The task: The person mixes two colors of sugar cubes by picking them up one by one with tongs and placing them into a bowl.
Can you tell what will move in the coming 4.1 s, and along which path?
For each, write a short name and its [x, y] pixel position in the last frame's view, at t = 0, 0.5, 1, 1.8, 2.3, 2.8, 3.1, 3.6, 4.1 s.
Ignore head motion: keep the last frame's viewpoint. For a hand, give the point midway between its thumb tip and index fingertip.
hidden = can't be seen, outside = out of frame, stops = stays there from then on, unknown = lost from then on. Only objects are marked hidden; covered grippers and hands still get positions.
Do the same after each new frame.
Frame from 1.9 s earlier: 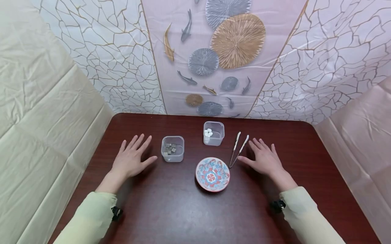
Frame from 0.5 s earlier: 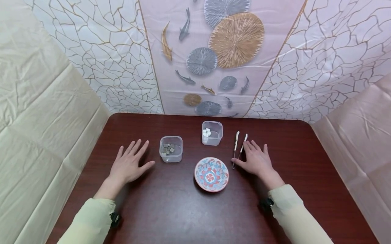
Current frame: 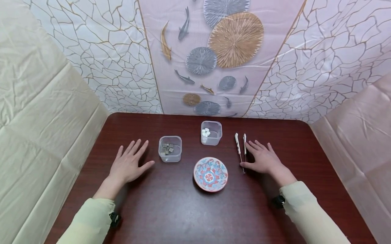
metal tongs with white tips: [242, 151] [242, 153] [240, 152] [241, 151] [240, 150] [241, 148] [242, 148] [243, 145] [245, 143]
right hand: [245, 152] [246, 150] [243, 149] [242, 150] [244, 149] [244, 149] [245, 148] [245, 147] [246, 144]

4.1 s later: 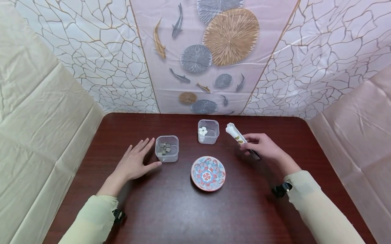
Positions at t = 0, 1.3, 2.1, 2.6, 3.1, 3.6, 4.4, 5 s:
metal tongs with white tips: [243, 142] [238, 141] [221, 134] [206, 133] [199, 134] [194, 135] [181, 139] [181, 139]
right hand: [244, 143] [236, 143] [221, 137] [208, 136] [202, 135] [195, 137] [185, 140] [185, 142]

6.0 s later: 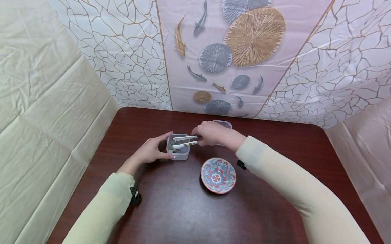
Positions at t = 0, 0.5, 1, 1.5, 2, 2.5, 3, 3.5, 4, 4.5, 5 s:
metal tongs with white tips: [194, 140] [193, 140] [191, 139] [192, 138] [192, 137] [190, 136] [189, 135] [186, 136] [193, 133] [205, 132] [223, 138]
brown sugar cube: hidden hidden hidden hidden hidden hidden hidden [172, 143] [174, 140] [183, 138] [198, 142]
right hand: [203, 141] [202, 141] [200, 139] [199, 139] [197, 137] [196, 136] [195, 135] [194, 135] [198, 133] [213, 131] [232, 137]

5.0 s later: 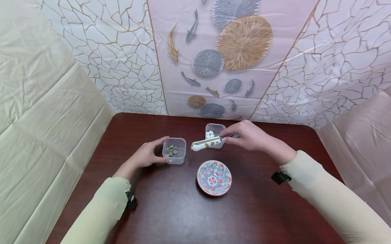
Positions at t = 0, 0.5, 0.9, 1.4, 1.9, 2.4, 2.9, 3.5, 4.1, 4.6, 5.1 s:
metal tongs with white tips: [217, 140] [227, 155] [228, 162] [227, 163] [226, 152] [215, 142] [192, 138] [183, 141] stops
brown sugar cube: [192, 145] [204, 160] [207, 169] [213, 180] stops
right hand: [226, 139] [236, 152] [236, 160] [235, 161] [233, 151] [221, 141] [199, 138] [189, 141] stops

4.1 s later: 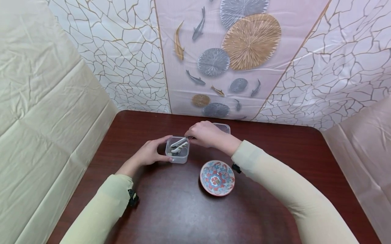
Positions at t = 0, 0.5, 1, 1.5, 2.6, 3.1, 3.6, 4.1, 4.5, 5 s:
metal tongs with white tips: [185, 142] [184, 142] [184, 141] [185, 141] [185, 142] [185, 142] [194, 138] [215, 142] [230, 152] [232, 165]
brown sugar cube: hidden hidden hidden hidden [172, 148] [171, 148] [175, 143] [192, 146] [206, 156] [211, 169]
right hand: [192, 140] [191, 141] [192, 141] [190, 140] [195, 141] [195, 142] [200, 137] [223, 141] [238, 151] [241, 163]

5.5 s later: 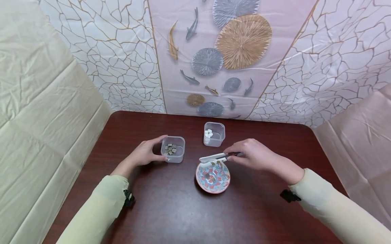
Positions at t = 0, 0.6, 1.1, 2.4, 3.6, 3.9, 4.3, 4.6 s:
metal tongs with white tips: [223, 157] [192, 142] [183, 143] [180, 141] [201, 137] [215, 141] [227, 152] [228, 160]
brown sugar cube: hidden hidden hidden [164, 149] [180, 141] [192, 146] [204, 156] [207, 167]
right hand: [229, 156] [200, 141] [190, 142] [187, 140] [210, 136] [224, 140] [235, 151] [236, 160]

